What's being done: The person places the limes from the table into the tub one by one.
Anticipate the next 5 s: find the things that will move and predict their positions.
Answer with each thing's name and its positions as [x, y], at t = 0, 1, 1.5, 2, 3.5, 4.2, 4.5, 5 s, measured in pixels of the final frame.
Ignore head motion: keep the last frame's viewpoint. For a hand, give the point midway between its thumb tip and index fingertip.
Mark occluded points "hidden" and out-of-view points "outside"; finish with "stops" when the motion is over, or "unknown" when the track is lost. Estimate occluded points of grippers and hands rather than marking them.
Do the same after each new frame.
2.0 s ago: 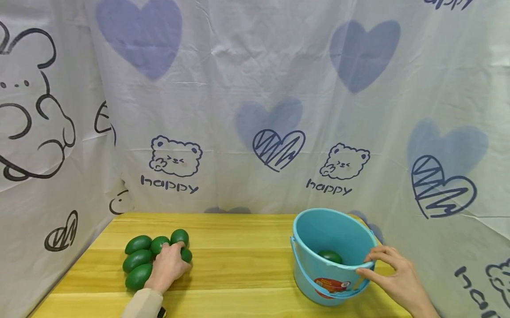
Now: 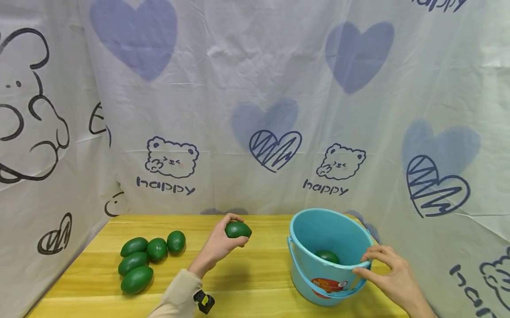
green lime: [238, 231] [270, 223] [286, 225] [301, 228] hidden hidden hidden hidden
left hand: [245, 227] [275, 220] [288, 221] [300, 222] [303, 227] [276, 221] [253, 219] [230, 219]

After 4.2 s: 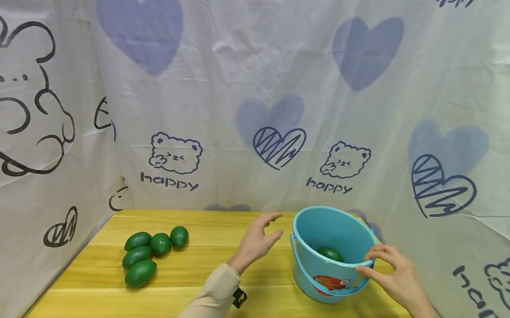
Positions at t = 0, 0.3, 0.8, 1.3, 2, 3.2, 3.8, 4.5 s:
green lime: [179, 237] [179, 237] [179, 237] [179, 237] [178, 235] [190, 237] [198, 228] [221, 218]
left hand: [279, 218] [257, 216] [233, 215] [207, 219] [191, 225] [198, 235] [204, 225] [228, 215]

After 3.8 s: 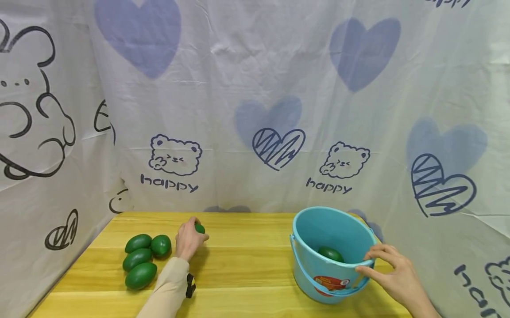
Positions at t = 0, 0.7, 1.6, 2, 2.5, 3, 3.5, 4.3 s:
green lime: [198, 230] [220, 219] [260, 216] [278, 217] [282, 213] [302, 223] [313, 228] [312, 229]
left hand: [205, 227] [228, 216] [265, 213] [281, 213] [288, 207] [302, 218] [314, 224] [311, 222]

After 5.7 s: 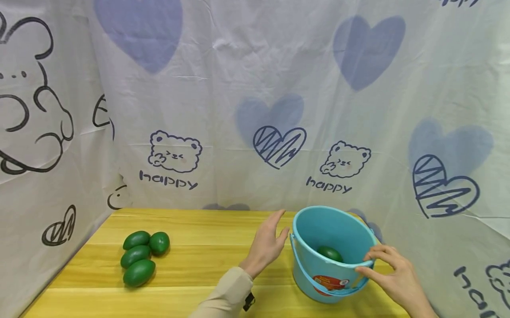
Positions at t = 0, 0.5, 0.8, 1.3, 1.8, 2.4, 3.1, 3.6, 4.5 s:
green lime: [139, 273] [139, 273] [139, 273] [139, 273] [139, 273] [139, 273] [139, 273] [142, 269] [155, 272]
left hand: [284, 215] [259, 214] [246, 215] [220, 220] [198, 224] [172, 238] [152, 258] [149, 261] [164, 265]

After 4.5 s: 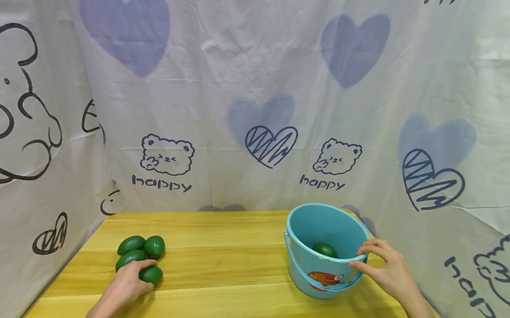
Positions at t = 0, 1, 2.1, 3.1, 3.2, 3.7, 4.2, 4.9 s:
green lime: [149, 276] [173, 261] [215, 235] [252, 221] [257, 219] [270, 217] [281, 216] [300, 222]
left hand: [159, 268] [187, 259] [227, 232] [263, 218] [267, 217] [279, 214] [287, 212] [301, 218]

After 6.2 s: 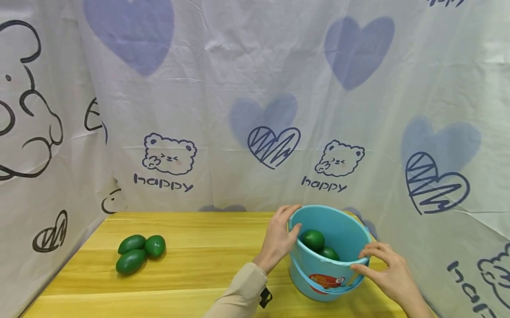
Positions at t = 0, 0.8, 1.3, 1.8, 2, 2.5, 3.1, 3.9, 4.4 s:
left hand: [297, 212] [267, 211] [245, 216] [217, 219] [205, 220] [169, 223] [139, 240] [140, 250] [140, 249]

